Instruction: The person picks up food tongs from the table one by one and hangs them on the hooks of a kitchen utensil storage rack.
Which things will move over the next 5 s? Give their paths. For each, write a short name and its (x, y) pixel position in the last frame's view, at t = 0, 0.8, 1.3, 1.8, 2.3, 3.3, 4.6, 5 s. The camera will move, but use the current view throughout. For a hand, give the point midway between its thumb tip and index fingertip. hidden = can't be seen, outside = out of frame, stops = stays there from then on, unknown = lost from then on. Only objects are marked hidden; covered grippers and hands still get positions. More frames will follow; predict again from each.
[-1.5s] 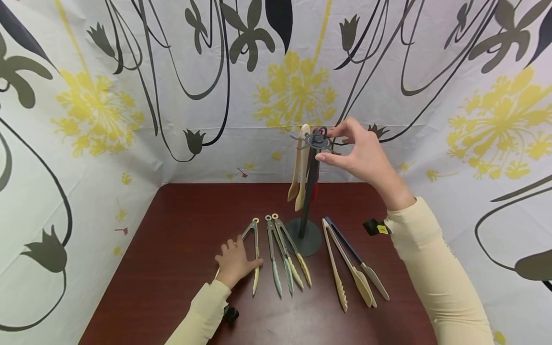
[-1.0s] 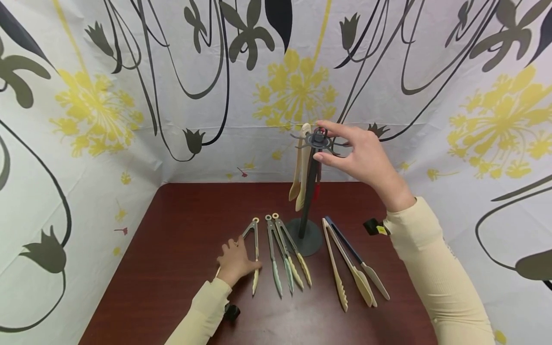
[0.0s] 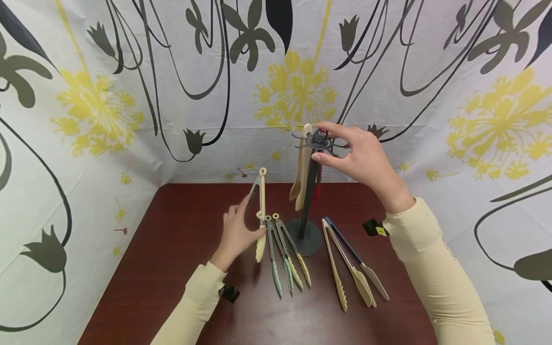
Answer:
cream paw-tipped tongs: (260, 209) (278, 174) (282, 173) (285, 175) (289, 177) (295, 177) stops
left hand: (262, 211) (280, 181) (284, 181) (287, 183) (290, 183) (296, 183) (298, 183) (293, 184)
right hand: (320, 141) (321, 143) (320, 142) (320, 143) (324, 139) (335, 151) stops

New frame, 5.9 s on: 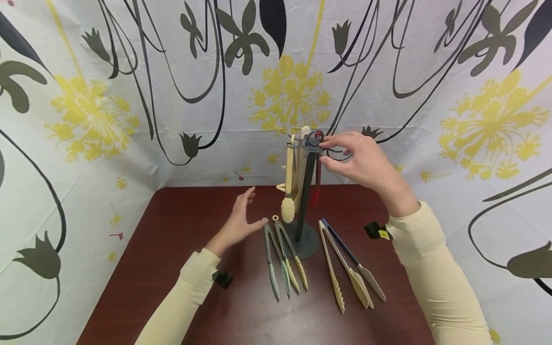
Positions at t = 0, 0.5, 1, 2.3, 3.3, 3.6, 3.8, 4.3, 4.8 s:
mint green tongs: (275, 259) (275, 259) (275, 259) (275, 258) (268, 259) (265, 258) (259, 258) (248, 261) (248, 258)
left hand: (266, 204) (269, 233) (275, 253) (278, 259) (268, 259) (264, 259) (258, 259) (246, 262) (258, 257)
right hand: (326, 154) (325, 155) (324, 158) (320, 143) (315, 143) stops

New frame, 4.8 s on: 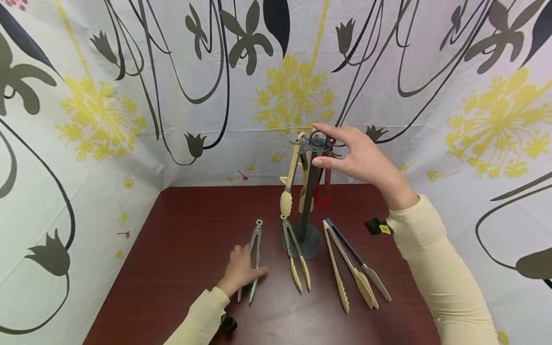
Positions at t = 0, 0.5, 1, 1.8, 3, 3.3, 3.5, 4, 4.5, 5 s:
mint green tongs: (253, 257) (253, 256) (257, 252) (255, 197) (280, 181) (281, 181) (282, 183) (287, 186) stops
left hand: (262, 256) (259, 257) (261, 256) (260, 202) (280, 195) (282, 195) (284, 195) (291, 197) stops

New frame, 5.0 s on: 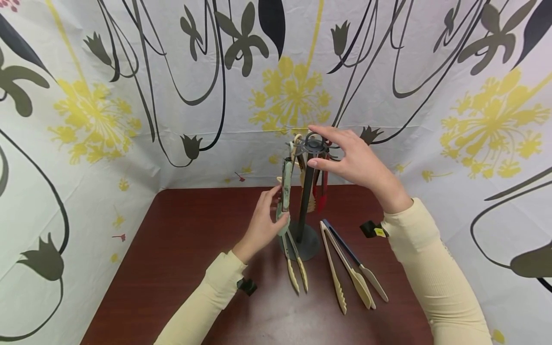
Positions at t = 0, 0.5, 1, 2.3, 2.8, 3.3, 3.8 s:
mint green tongs: (286, 188) (288, 185) (285, 184) (287, 177) stops
pale yellow steel tongs: (292, 256) (292, 256) (292, 256) (292, 256) (292, 254) (287, 255) (272, 258)
left hand: (290, 199) (290, 199) (288, 212) (294, 251) (300, 265) (296, 266) (279, 269)

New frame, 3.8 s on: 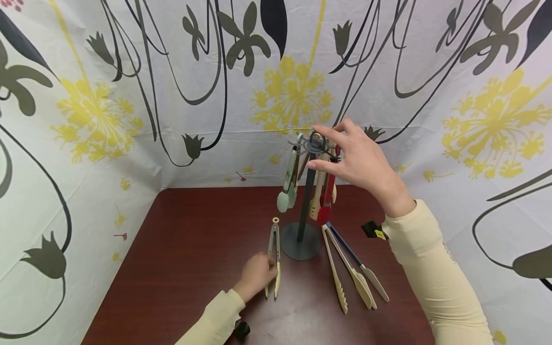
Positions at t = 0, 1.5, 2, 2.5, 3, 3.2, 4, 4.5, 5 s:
pale yellow steel tongs: (273, 258) (268, 257) (262, 235) (257, 191) (275, 182) (277, 182) (285, 185) stops
left hand: (280, 269) (272, 260) (265, 238) (262, 205) (274, 201) (276, 200) (285, 202) stops

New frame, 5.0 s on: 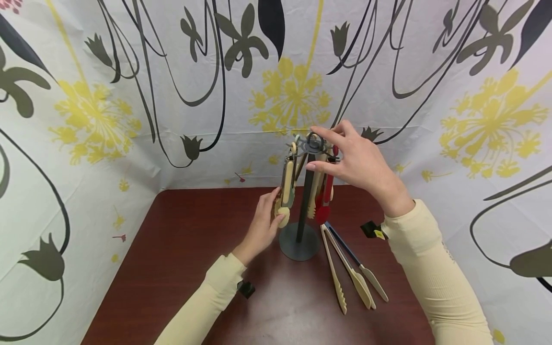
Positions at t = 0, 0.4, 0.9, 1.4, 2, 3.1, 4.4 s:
blue-handled tongs: (353, 263) (353, 263) (353, 263) (353, 263) (353, 263) (350, 257) (359, 247)
left hand: (287, 201) (286, 198) (284, 170) (304, 144) (326, 141) stops
right hand: (314, 147) (314, 147) (318, 149) (339, 160) (340, 216) (351, 247) (362, 218)

